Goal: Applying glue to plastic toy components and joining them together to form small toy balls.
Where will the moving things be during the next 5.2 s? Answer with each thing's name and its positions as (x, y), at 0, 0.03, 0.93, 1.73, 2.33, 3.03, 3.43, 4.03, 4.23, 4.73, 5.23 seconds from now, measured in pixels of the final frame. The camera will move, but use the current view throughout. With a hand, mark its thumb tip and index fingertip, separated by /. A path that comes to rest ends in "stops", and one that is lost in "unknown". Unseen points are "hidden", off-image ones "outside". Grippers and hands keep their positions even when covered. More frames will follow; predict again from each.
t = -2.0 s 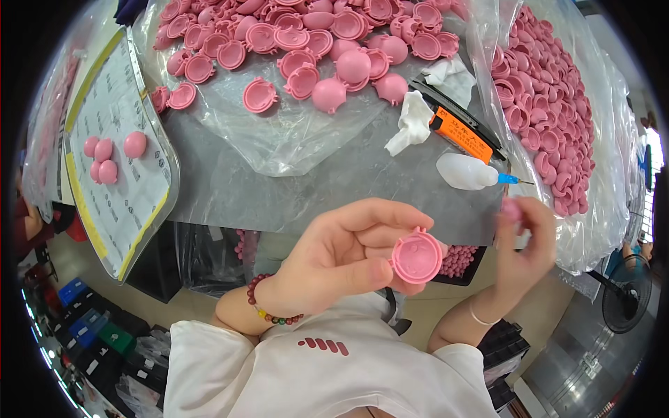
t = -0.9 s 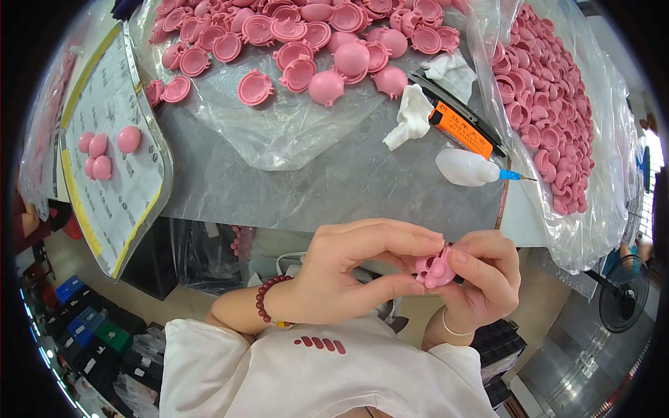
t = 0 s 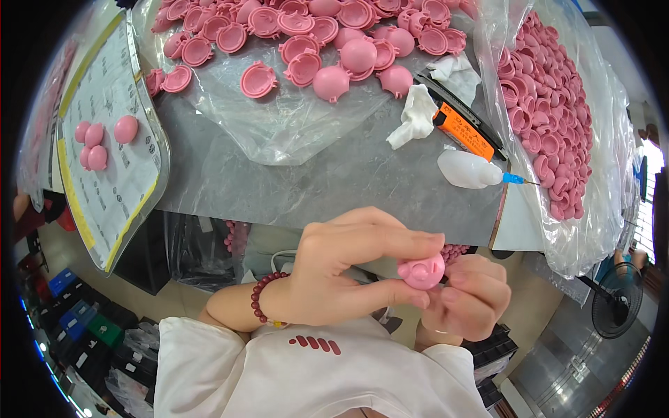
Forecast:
glue bottle with blue nozzle: (471, 170) (471, 170) (497, 195) (489, 201) (490, 256) (534, 277) (508, 328) (512, 327) (509, 325) (509, 319) (493, 177)
round pink plastic shell: (420, 268) (421, 269) (393, 261) (206, 214) (125, 187) stops
pink plastic face shell: (422, 275) (423, 276) (393, 265) (206, 218) (124, 190) stops
round pink plastic shell: (178, 78) (178, 78) (178, 78) (178, 78) (411, 232) (409, 248) (420, 257) (422, 265) (420, 267) (415, 261) (417, 290)
left hand: (418, 303)/(431, 242) (416, 304)/(431, 246) (351, 285)/(402, 232) (167, 106)/(162, 79) (384, 238)/(411, 206) (403, 266)/(415, 206) (396, 285)/(423, 214) (398, 295)/(414, 230) (399, 301)/(411, 232) (396, 286)/(409, 234) (392, 300)/(407, 256)
right hand: (418, 294)/(447, 290) (423, 293)/(452, 289) (485, 199)/(493, 175) (474, 204)/(485, 182) (481, 283)/(461, 233) (518, 309)/(542, 243) (493, 389)/(497, 297) (493, 387)/(501, 292) (490, 381)/(497, 282) (485, 379)/(500, 275) (482, 186)/(510, 169)

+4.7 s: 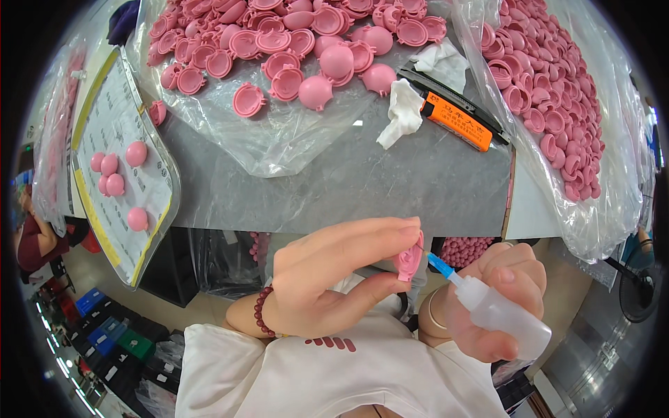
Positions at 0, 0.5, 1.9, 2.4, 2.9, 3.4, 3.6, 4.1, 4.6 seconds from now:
glue bottle with blue nozzle: (502, 316) (488, 163) (472, 157) (472, 157) (472, 157) (472, 157) (472, 157) (472, 157) (485, 170)
round pink plastic shell: (411, 258) (404, 290) (408, 250) (418, 262) (425, 265) (423, 294) (425, 294) (425, 282) (319, 283)
pink plastic face shell: hidden hidden (484, 190) (437, 270) (437, 270) (431, 298) (433, 298) (426, 286) (322, 287)
left hand: (398, 284)/(403, 231) (388, 298)/(395, 254) (401, 289)/(403, 215) (410, 288)/(422, 236) (417, 301)/(433, 231) (426, 315)/(448, 250) (428, 318)/(452, 256) (417, 336)/(435, 255) (316, 318)/(330, 242)
right hand: (488, 379)/(498, 268) (482, 175)/(510, 153) (489, 209)/(502, 182) (419, 271)/(448, 251) (406, 276)/(449, 259) (403, 318)/(424, 279) (406, 321)/(427, 282) (489, 288)/(500, 217) (476, 172)/(487, 156)

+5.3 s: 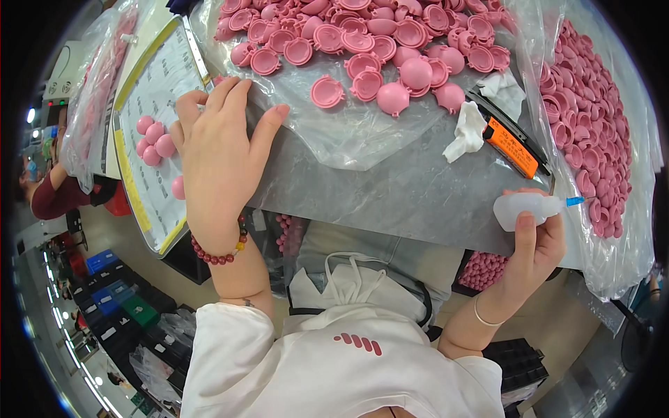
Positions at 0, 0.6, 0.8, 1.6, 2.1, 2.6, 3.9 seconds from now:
glue bottle with blue nozzle: (527, 210) (526, 214) (527, 215) (516, 273) (520, 334) (524, 328) (526, 185)
round pink plastic shell: (221, 82) (250, 99) (258, 104) (458, 240) (455, 254) (460, 263) (458, 261)
left hand: (276, 110)/(250, 84) (268, 114)/(253, 87) (270, 111)/(263, 83) (439, 270)/(457, 221) (433, 278)/(453, 221) (440, 294)/(456, 234) (431, 279)/(454, 219)
right hand: (526, 211)/(529, 193) (523, 216)/(527, 196) (526, 217)/(529, 197) (535, 299)/(505, 247) (495, 397)/(520, 302) (507, 390)/(523, 290) (528, 202)/(569, 189)

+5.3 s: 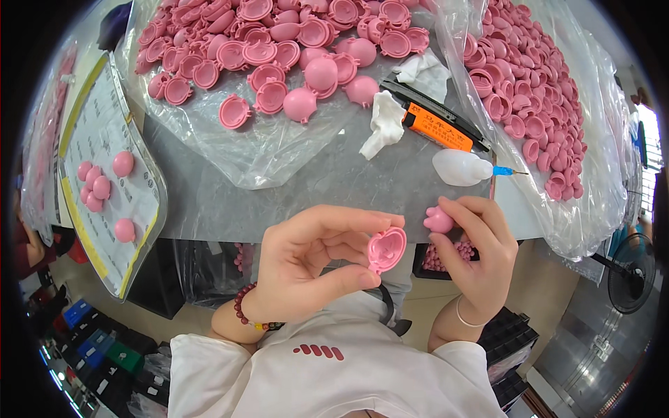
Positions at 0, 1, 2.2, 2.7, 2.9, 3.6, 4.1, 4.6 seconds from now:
glue bottle with blue nozzle: (464, 168) (464, 168) (472, 200) (491, 212) (449, 267) (507, 311) (479, 326) (482, 310)
round pink plastic shell: (386, 250) (380, 272) hidden (106, 198) stops
pink plastic face shell: (438, 219) (380, 278) hidden (106, 200) stops
round pink plastic shell: (234, 112) (234, 112) (234, 112) (321, 238) (373, 259) (391, 258) stops
left hand: (378, 288)/(373, 223) (387, 319)/(386, 249) (153, 162)/(134, 139) (316, 232)/(308, 198) (383, 288)/(377, 254) (367, 287)/(389, 221) (377, 286)/(379, 213) (380, 296)/(379, 227)
right hand: (438, 239)/(451, 210) (483, 203)/(515, 180) (460, 202)/(469, 175) (483, 220)/(480, 179) (453, 298)/(434, 225) (496, 363)/(515, 269) (467, 384)/(464, 280) (478, 376)/(479, 269)

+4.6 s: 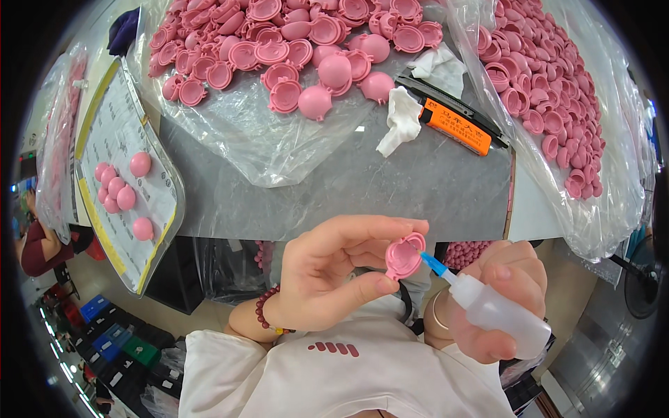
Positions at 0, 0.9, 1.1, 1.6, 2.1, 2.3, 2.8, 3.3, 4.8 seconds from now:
glue bottle with blue nozzle: (498, 312) (467, 158) (470, 160) (470, 160) (470, 160) (470, 160) (470, 160) (470, 160) (448, 196)
round pink plastic shell: (405, 256) (396, 258) (371, 240) (387, 238) (422, 260) (423, 265) (422, 260) (407, 275) (394, 266)
pink plastic face shell: hidden hidden (574, 185) (496, 197) (457, 272) (439, 265) (427, 267) (411, 280) (394, 269)
left hand: (397, 295)/(397, 225) (370, 284)/(381, 216) (365, 271)/(358, 218) (371, 273)/(371, 210) (408, 291)/(417, 243) (410, 285)/(425, 242) (418, 305)/(431, 241) (416, 312)/(419, 255) (405, 305)/(399, 242)
right hand: (490, 381)/(496, 270) (475, 178)/(508, 144) (552, 161)/(572, 146) (498, 214)/(508, 181) (437, 282)/(475, 241) (416, 285)/(446, 240) (403, 275)/(445, 253) (486, 221)/(534, 178) (428, 210)/(436, 167)

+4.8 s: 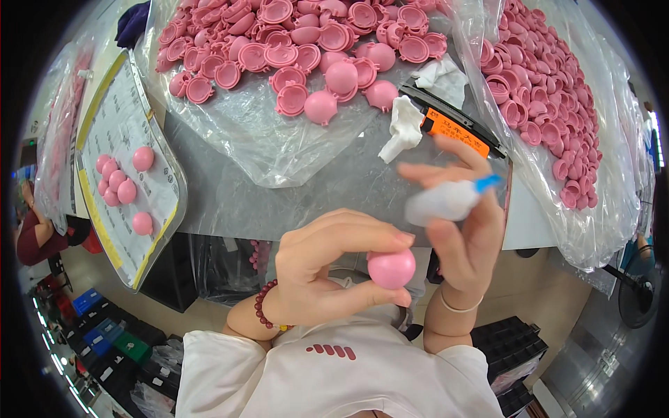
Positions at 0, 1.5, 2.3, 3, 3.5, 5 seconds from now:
glue bottle with blue nozzle: (444, 202) (472, 201) (510, 215) (538, 262) (507, 312) (505, 315)
crumpled white tissue: (403, 127) (423, 171) (431, 162) stops
round pink plastic shell: (391, 266) (370, 248) (140, 187) stops
pink plastic face shell: (391, 271) (372, 252) (140, 189) stops
round pink plastic shell: (382, 94) (382, 94) (382, 94) (278, 194) (412, 256) (408, 259)
left hand: (400, 306)/(396, 245) (389, 273)/(371, 224) (319, 129)/(364, 96) (268, 226)/(302, 152) (401, 284)/(413, 220) (396, 289)/(395, 229)
right hand: (424, 215)/(434, 174) (467, 208)/(461, 188) (526, 226)/(508, 190) (544, 277)/(544, 223) (518, 365)/(505, 273) (504, 365)/(498, 275)

